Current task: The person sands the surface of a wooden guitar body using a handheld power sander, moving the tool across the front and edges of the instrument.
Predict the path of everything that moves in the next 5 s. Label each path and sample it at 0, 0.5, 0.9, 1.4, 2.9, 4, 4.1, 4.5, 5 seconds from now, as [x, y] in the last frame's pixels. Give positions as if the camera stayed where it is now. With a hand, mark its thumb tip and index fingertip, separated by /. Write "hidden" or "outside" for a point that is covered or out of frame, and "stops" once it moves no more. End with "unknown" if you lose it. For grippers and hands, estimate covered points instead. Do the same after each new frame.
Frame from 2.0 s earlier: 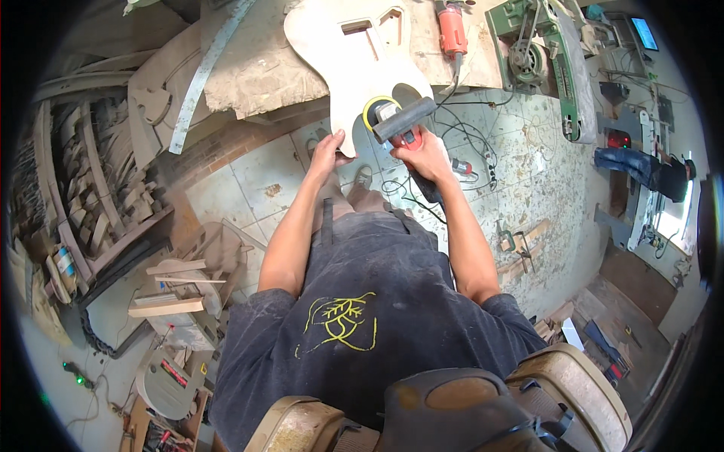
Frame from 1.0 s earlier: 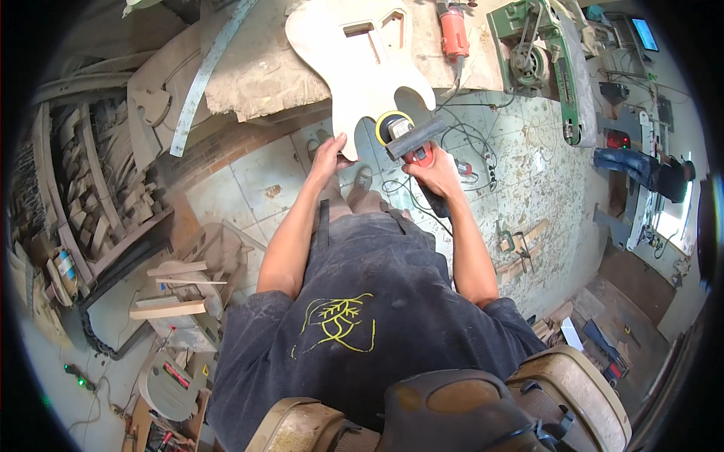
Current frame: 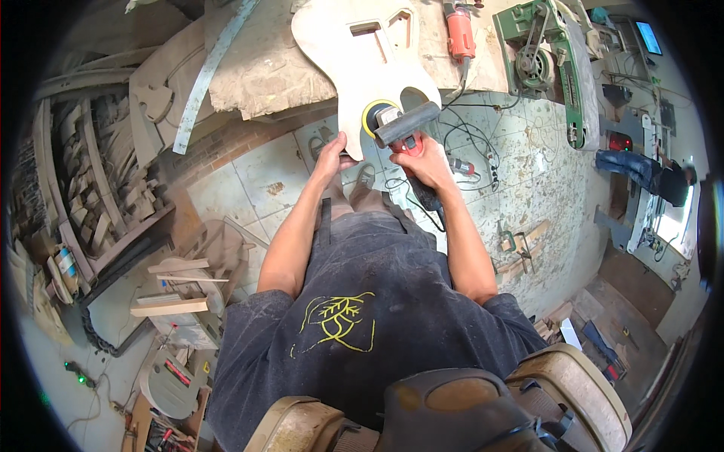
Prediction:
red and black power sander with yellow pad: [409, 141] [420, 146] [404, 140] [404, 142] [428, 167] [416, 135] [422, 142] [418, 132] [416, 126]
right hand: [395, 157]/[409, 145] [403, 158]/[419, 148] [390, 155]/[406, 146] [390, 158]/[407, 148] [415, 178]/[427, 163] [410, 155]/[421, 140] [414, 158]/[425, 143] [413, 153]/[425, 138] [410, 147]/[421, 131]

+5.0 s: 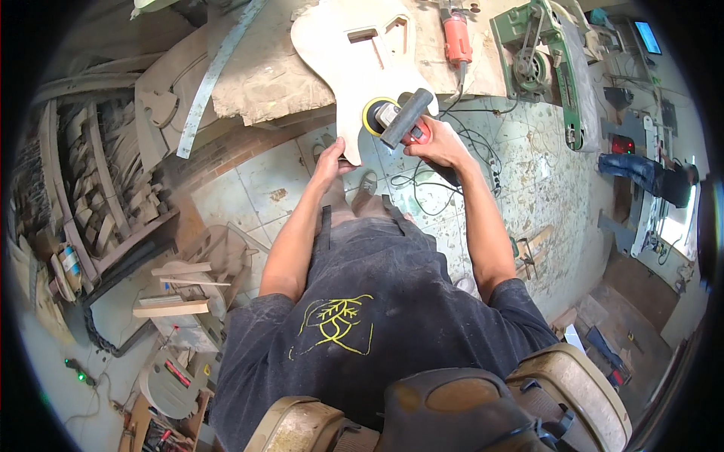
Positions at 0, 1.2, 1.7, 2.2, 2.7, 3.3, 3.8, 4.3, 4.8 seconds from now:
red and black power sander with yellow pad: [413, 131] [413, 126] [419, 127] [427, 144] [417, 136] [424, 142] [427, 160] [422, 148] [423, 158]
right hand: [407, 151]/[418, 136] [409, 148]/[419, 131] [415, 147]/[424, 129] [423, 163]/[429, 143] [416, 156]/[426, 139] [426, 160]/[430, 140] [428, 177]/[435, 160] [423, 167]/[430, 149] [426, 176]/[430, 156]

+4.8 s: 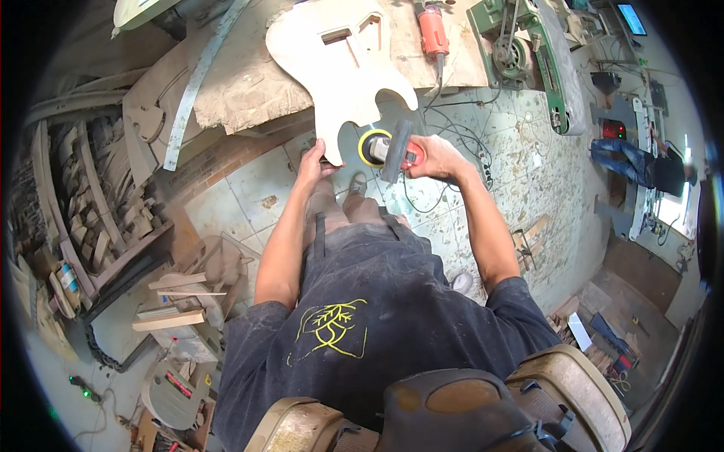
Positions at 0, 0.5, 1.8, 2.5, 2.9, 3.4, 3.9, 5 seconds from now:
red and black power sander with yellow pad: [407, 155] [417, 155] [434, 182] [400, 148] [392, 131] [397, 137] [411, 147] [430, 189]
left hand: [319, 136]/[335, 147] [317, 137]/[334, 148] [298, 118]/[313, 127] [319, 136]/[329, 144] [318, 135]/[328, 143] [318, 136]/[328, 144] [319, 136]/[329, 145] [312, 132]/[324, 140]
right hand: [411, 172]/[415, 152] [418, 174]/[424, 155] [422, 191]/[432, 181] [390, 164]/[401, 147] [386, 150]/[398, 136] [393, 157]/[403, 142] [405, 165]/[413, 146] [423, 202]/[428, 188]

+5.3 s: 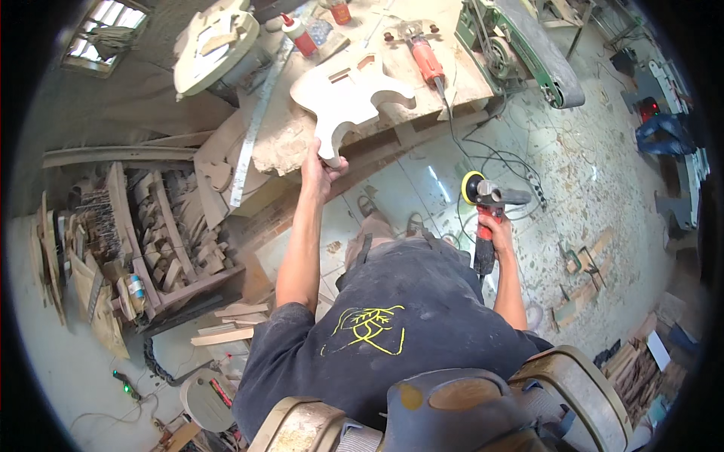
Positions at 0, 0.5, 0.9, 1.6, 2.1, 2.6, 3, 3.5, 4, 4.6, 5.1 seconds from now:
pale wooden guitar body: [345, 97] [332, 78] [330, 76] [334, 79] [355, 110] [358, 111] [359, 111] [358, 112] [356, 113] [347, 107] [334, 88]
red and black power sander with yellow pad: [486, 215] [485, 210] [487, 208] [468, 201] [410, 163] [413, 170] [401, 155] [409, 154] [410, 155] [480, 213] [494, 216]
left hand: [313, 139]/[332, 145] [278, 101]/[296, 106] [273, 90]/[289, 98] [280, 103]/[299, 111] [344, 171]/[355, 177] [349, 174]/[359, 179] [349, 174]/[359, 179] [349, 176]/[359, 181] [347, 176]/[358, 182] [338, 169]/[352, 177] [280, 124]/[298, 134]
right hand: [479, 217]/[481, 210] [481, 208]/[480, 208] [484, 206]/[481, 205] [460, 206]/[463, 196] [400, 177]/[411, 169] [404, 184]/[418, 171] [396, 173]/[411, 160] [407, 172]/[419, 160] [409, 174]/[420, 159] [475, 211]/[473, 213] [508, 212]/[492, 209]

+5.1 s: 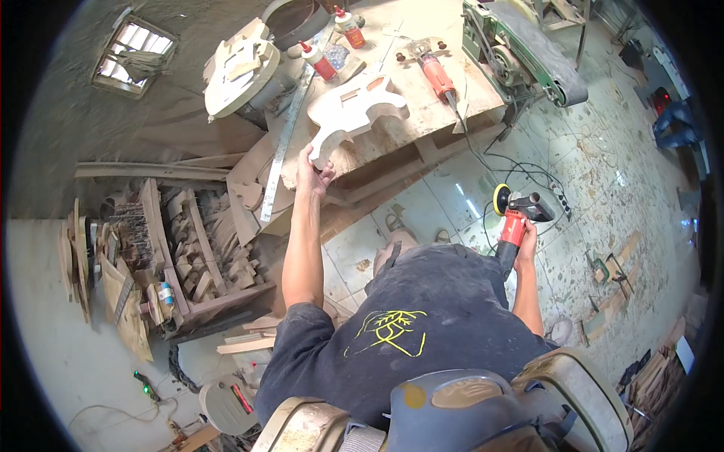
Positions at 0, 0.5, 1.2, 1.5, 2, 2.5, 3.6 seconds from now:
pale wooden guitar body: [353, 108] [337, 95] [336, 96] [357, 123] [363, 128] [370, 135] [358, 122]
red and black power sander with yellow pad: [515, 224] [512, 215] [515, 217] [516, 223] [497, 227] [483, 251] [512, 299]
left hand: [306, 144]/[322, 152] [280, 109]/[296, 119] [282, 106]/[297, 114] [322, 175]/[336, 180] [360, 175]/[345, 171] [333, 123]/[340, 134] [346, 167]/[331, 161]
right hand: [528, 218]/[513, 217] [523, 213]/[510, 209] [529, 210]/[511, 212] [516, 217]/[510, 221] [489, 227]/[490, 230] [470, 249]/[475, 252] [505, 292]/[502, 295]

